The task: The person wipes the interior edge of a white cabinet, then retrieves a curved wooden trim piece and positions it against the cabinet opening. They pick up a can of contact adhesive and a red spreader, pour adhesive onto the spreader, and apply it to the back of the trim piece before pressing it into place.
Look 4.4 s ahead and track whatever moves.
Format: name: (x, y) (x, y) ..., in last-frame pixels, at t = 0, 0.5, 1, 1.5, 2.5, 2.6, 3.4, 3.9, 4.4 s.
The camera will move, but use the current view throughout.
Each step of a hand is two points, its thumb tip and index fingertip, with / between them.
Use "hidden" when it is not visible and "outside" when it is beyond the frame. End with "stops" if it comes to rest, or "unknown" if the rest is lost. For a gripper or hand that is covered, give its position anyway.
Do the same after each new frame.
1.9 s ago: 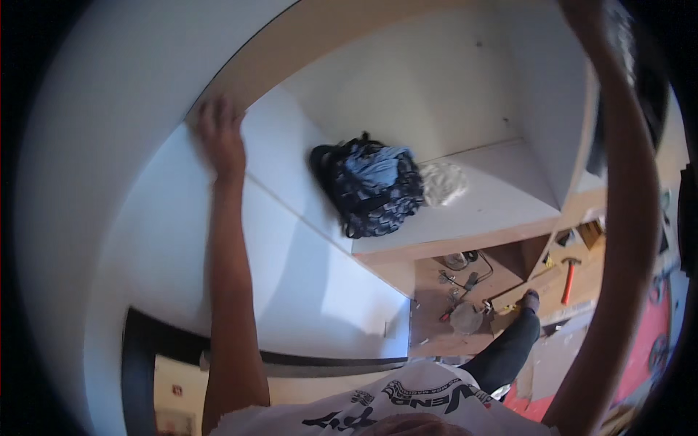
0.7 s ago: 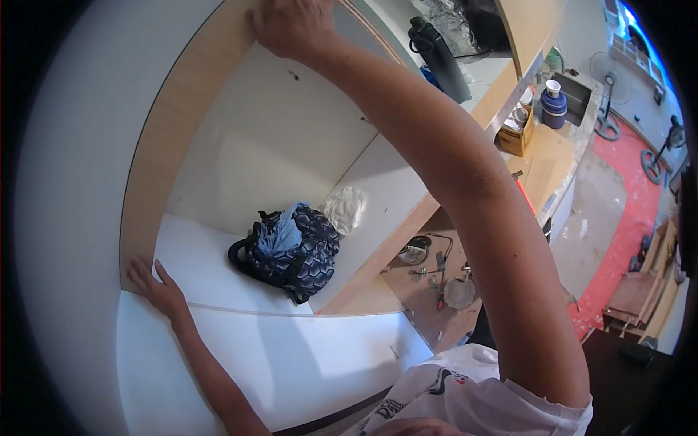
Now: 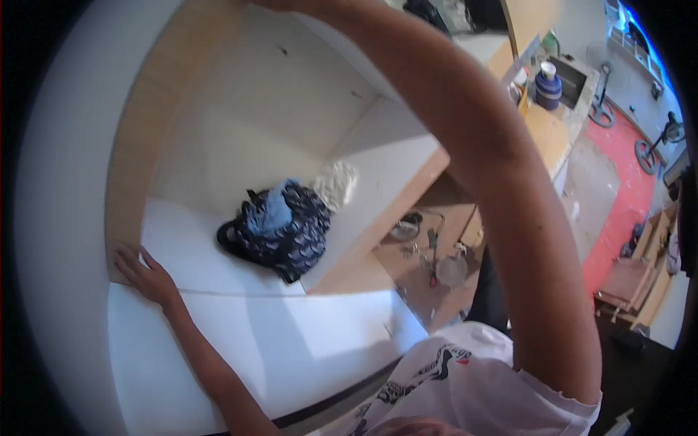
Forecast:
light wood laminate trim strip: (153, 93) (144, 110) (147, 104) (141, 110) (141, 139) (142, 135) (521, 270) (475, 296) (474, 290)
left hand: (141, 249)/(121, 245) (138, 253)/(118, 250) (145, 248)/(120, 246) (145, 246)/(120, 244) (131, 245)/(115, 242) (130, 247)/(115, 243) (448, 308)/(445, 306) (450, 311)/(446, 310) (441, 318)/(439, 317)
right hand: outside (486, 288)/(485, 280) (488, 289)/(489, 280) (489, 291)/(491, 282) (491, 294)/(492, 287) (490, 294)/(491, 287) (495, 288)/(496, 280) (479, 297)/(481, 296) (481, 294)/(478, 297)

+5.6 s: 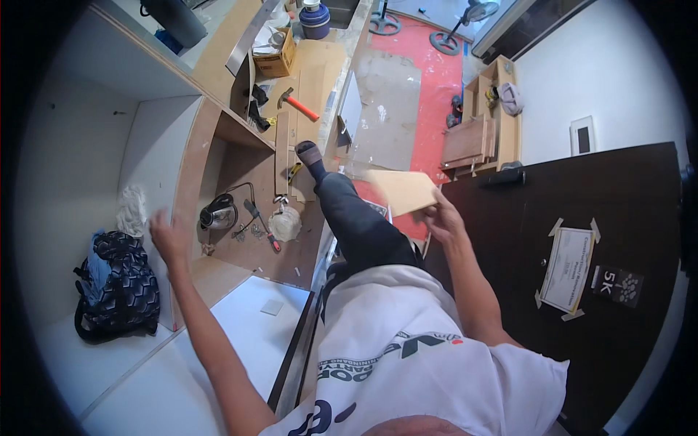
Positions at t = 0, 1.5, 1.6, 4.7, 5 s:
light wood laminate trim strip: (401, 191) (454, 240) (461, 236) (405, 89) (400, 72)
left hand: (175, 213)/(163, 210) (164, 192)/(154, 185) (165, 191)/(155, 185) (203, 198)/(189, 206) (339, 151)/(337, 155)
right hand: (437, 189)/(426, 187) (485, 220)/(477, 220) (491, 216)/(483, 217) (417, 79)/(415, 82) (405, 72)/(404, 77)

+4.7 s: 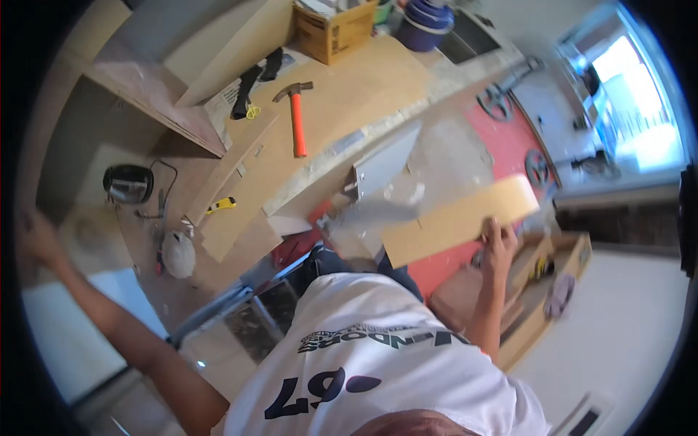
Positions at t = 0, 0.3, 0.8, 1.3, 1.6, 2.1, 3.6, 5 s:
light wood laminate trim strip: (464, 219) (476, 181) (495, 183) (498, 108) (488, 112) (515, 145) (405, 100) (410, 97)
narrow brown plywood slat: (229, 169) (229, 169) (229, 169) (229, 169) (249, 149) (237, 157) hidden hidden
left hand: (32, 198)/(27, 193) (309, 217)/(304, 219) (374, 128)/(368, 123) (341, 157)/(331, 153) (241, 168)/(230, 159) (220, 193)/(206, 175) (338, 146)/(327, 148) (344, 138)/(331, 134)
right hand: (495, 221)/(488, 221) (485, 187)/(478, 191) (526, 174)/(520, 175) (510, 111)/(505, 114) (508, 103)/(502, 104) (531, 126)/(527, 126) (402, 105)/(402, 113) (399, 132)/(395, 117)

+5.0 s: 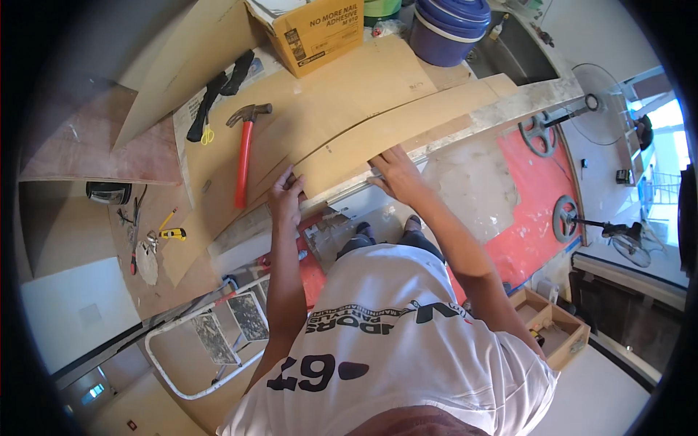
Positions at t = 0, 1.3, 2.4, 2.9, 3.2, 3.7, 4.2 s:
light wood laminate trim strip: (398, 129) (400, 135) (397, 138) (412, 130) (417, 116) stops
left hand: (303, 177)/(292, 165) (304, 176)/(294, 167) (304, 172)/(294, 163) (297, 171)/(288, 162) (269, 166)/(253, 157) (444, 183)/(438, 183) (463, 189)/(456, 188)
right hand: (372, 180)/(370, 157) (383, 145)/(384, 145) (356, 164)/(365, 141) (385, 159)/(388, 142) (359, 211)/(354, 194) (622, 282)/(615, 257) (672, 263)/(677, 226)

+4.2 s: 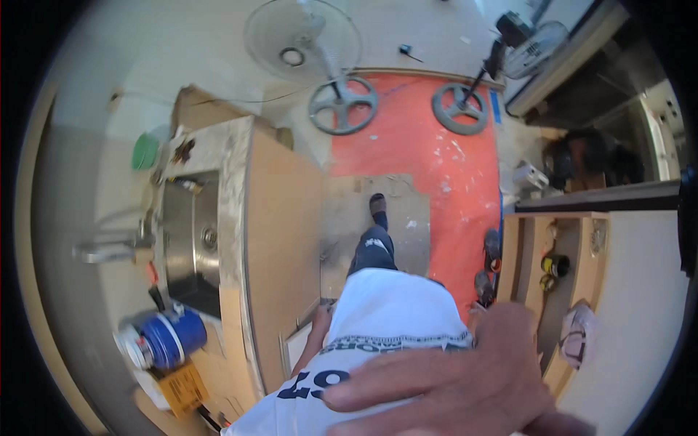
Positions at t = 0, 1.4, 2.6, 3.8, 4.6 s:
left hand: (334, 307)/(332, 310) (408, 8)/(405, 11) outside outside outside
right hand: outside (454, 15)/(458, 19) outside outside outside

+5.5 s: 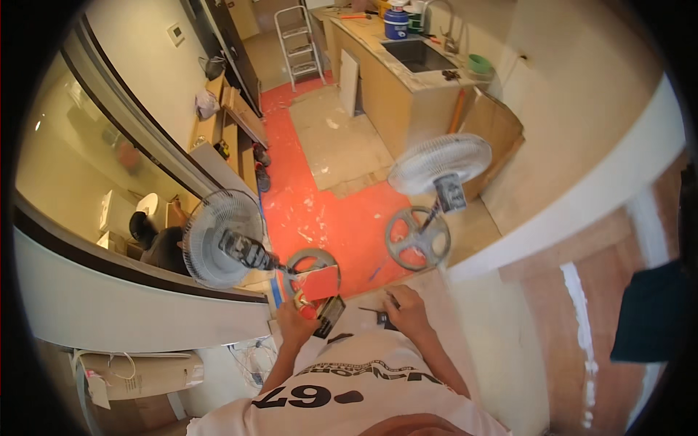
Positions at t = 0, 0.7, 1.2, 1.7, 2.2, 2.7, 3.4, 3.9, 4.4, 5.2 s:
metal adhesive can: (320, 308) (309, 157) (279, 119) (274, 75) (284, 45) (312, 15) (337, 4) stops
red plastic spreader: (320, 283) (309, 147) (275, 117) (270, 74) (285, 44) (317, 13) outside (343, 5) (339, 2) (343, 12)
red can cap: (309, 312) (300, 152) (272, 107) (268, 64) (280, 34) (306, 7) outside outside (327, 10) (333, 1)
left hand: (316, 321)/(295, 297) (308, 165)/(294, 156) (279, 123)/(265, 117) (272, 78)/(260, 75) (280, 46)/(276, 41) (306, 17)/(308, 11) (333, 6)/(338, 1) (332, 3)/(333, 0) (329, 11)/(331, 14) (326, 7)/(334, 8)
right hand: (387, 299)/(390, 291) (332, 131)/(332, 126) (346, 98)/(347, 97) (316, 57)/(316, 56) (327, 49)/(329, 48) (325, 19)/(327, 17) outside (343, 2)/(346, 3) (339, 1)/(339, 3) (342, 7)/(339, 9)

